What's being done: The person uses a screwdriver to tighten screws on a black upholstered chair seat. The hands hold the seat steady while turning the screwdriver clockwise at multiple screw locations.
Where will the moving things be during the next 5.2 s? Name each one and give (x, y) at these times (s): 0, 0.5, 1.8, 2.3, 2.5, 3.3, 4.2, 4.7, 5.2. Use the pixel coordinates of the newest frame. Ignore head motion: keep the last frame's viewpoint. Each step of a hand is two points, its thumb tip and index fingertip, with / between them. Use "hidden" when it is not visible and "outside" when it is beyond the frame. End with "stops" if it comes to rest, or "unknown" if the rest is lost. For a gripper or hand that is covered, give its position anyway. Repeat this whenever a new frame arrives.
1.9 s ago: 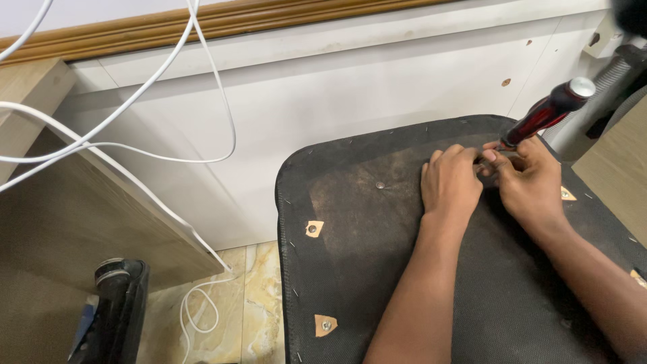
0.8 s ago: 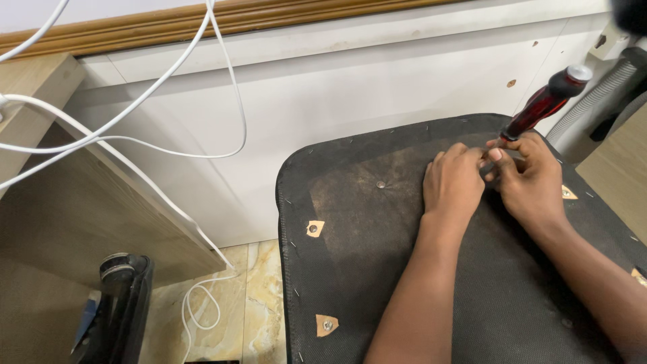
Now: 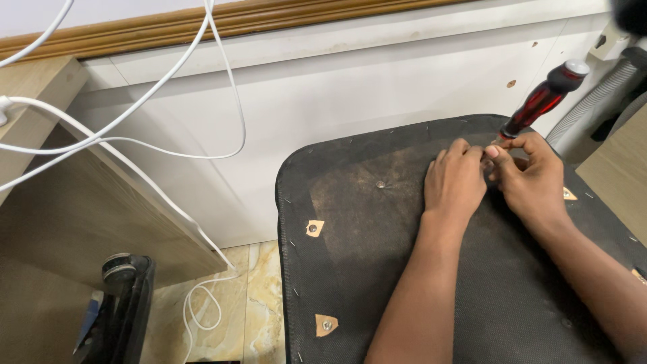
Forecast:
red and black screwdriver: (529, 111) (533, 117) (543, 123) (553, 133) (541, 133) (519, 117) (521, 114) stops
right hand: (490, 148)/(498, 150) (488, 152)/(486, 147) (487, 148)/(501, 150) (488, 153)/(489, 158) (484, 152)/(486, 147) (483, 155)/(479, 149) (489, 149)/(487, 148) stops

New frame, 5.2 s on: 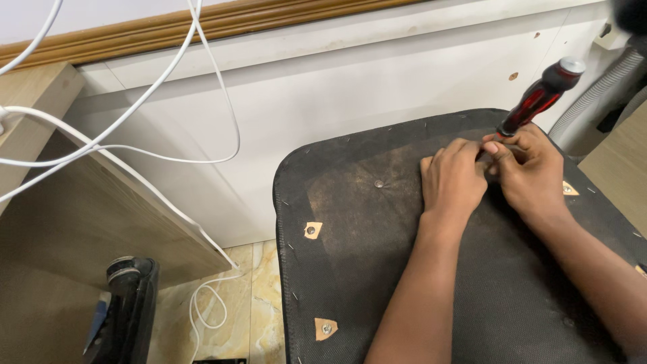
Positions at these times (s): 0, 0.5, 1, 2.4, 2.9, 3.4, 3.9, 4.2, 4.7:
red and black screwdriver: (527, 108) (538, 120) (539, 116) (531, 116) (517, 104) (530, 114) (535, 118) (527, 124) (524, 125)
left hand: (480, 163)/(479, 153) (475, 158)/(477, 158) (480, 154)/(482, 156) (475, 162)/(474, 159) (470, 157)/(475, 160) (467, 160)/(473, 157) stops
right hand: (486, 142)/(488, 141) (484, 148)/(493, 147) (491, 145)/(501, 147) (476, 146)/(484, 146) (486, 145)/(484, 139) (483, 146)/(482, 138) (484, 148)/(489, 147) (481, 149)/(492, 148) (481, 151)/(487, 148)

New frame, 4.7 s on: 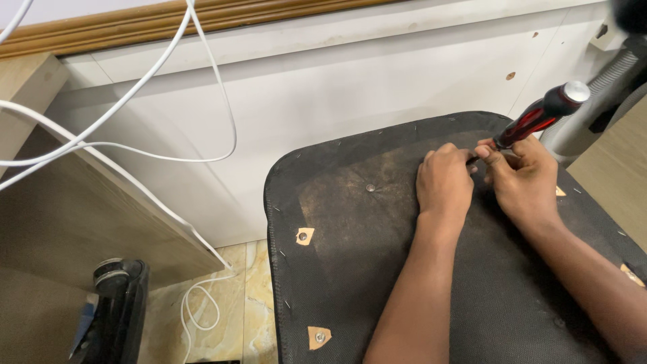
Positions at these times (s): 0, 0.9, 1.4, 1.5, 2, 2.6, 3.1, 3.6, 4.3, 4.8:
red and black screwdriver: (525, 124) (525, 119) (524, 121) (513, 124) (520, 115) (520, 110) (508, 122) (501, 115) (531, 114) (513, 119)
right hand: (481, 150)/(487, 147) (488, 145)/(490, 137) (478, 147)/(488, 144) (474, 151)/(480, 148) (481, 148)/(484, 147) (480, 147)/(479, 140) (475, 150)/(487, 142) (476, 148)/(484, 151) (478, 147)/(488, 132) (474, 150)/(479, 142)

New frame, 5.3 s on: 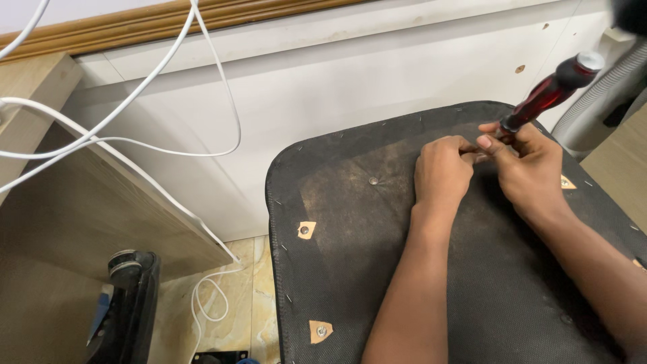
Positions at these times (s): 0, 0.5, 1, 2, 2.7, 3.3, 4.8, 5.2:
red and black screwdriver: (532, 105) (551, 104) (531, 107) (530, 101) (509, 112) (518, 117) (514, 107) (523, 111)
right hand: (482, 140)/(486, 131) (495, 131)/(497, 125) (491, 138)/(487, 134) stops

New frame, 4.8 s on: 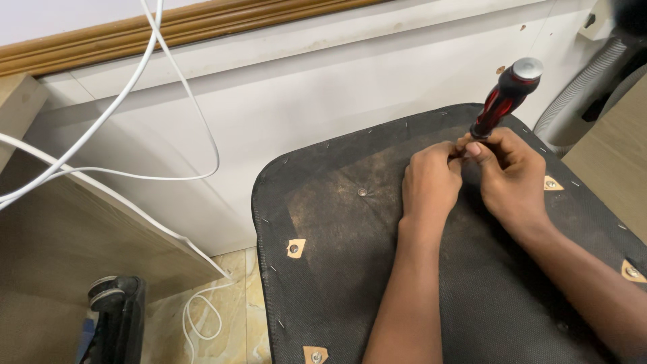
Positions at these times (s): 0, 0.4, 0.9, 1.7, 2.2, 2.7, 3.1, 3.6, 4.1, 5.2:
red and black screwdriver: (493, 111) (502, 115) (448, 125) (488, 112) (495, 127) (509, 128) (510, 132) (538, 118) (520, 126) (588, 121)
left hand: (459, 155)/(459, 152) (455, 156)/(459, 155) (446, 160)/(451, 151) (458, 159)/(460, 161) (457, 157)/(458, 163) (462, 158)/(462, 159) (461, 162)/(461, 162) (468, 160)/(465, 162) (461, 163)/(458, 162) (455, 166)/(461, 152)
right hand: (471, 144)/(469, 142) (471, 145)/(467, 140) (449, 158)/(464, 141) (467, 146)/(474, 143) (466, 152)/(470, 150) (472, 152)/(474, 141) (474, 155)/(477, 148) (482, 144)/(489, 139) (475, 151)/(479, 146) (531, 123)/(535, 115)

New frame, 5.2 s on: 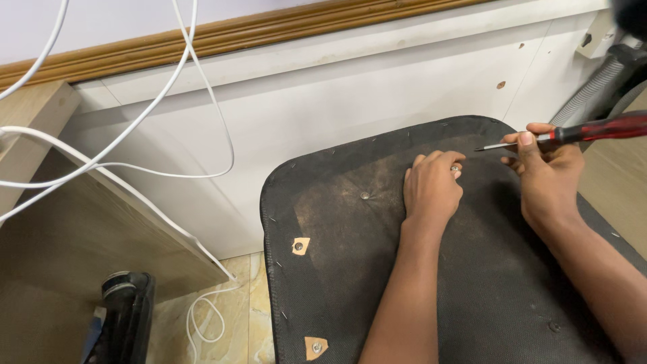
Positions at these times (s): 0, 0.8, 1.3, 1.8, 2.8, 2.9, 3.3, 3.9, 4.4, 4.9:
red and black screwdriver: (576, 133) (506, 139) (490, 171) (482, 166) (479, 141) stops
left hand: (455, 173)/(461, 160) (463, 172)/(446, 172) (462, 169)/(454, 172) (463, 172)/(450, 171) (440, 167)/(438, 149) (444, 171)/(441, 154) (441, 167)/(443, 155) stops
right hand: (527, 135)/(531, 128) (507, 153)/(514, 148) (499, 192)/(514, 182) (485, 187)/(500, 171) (456, 175)/(460, 164) (452, 175)/(459, 169) (453, 174)/(448, 160) (455, 176)/(453, 160) stops

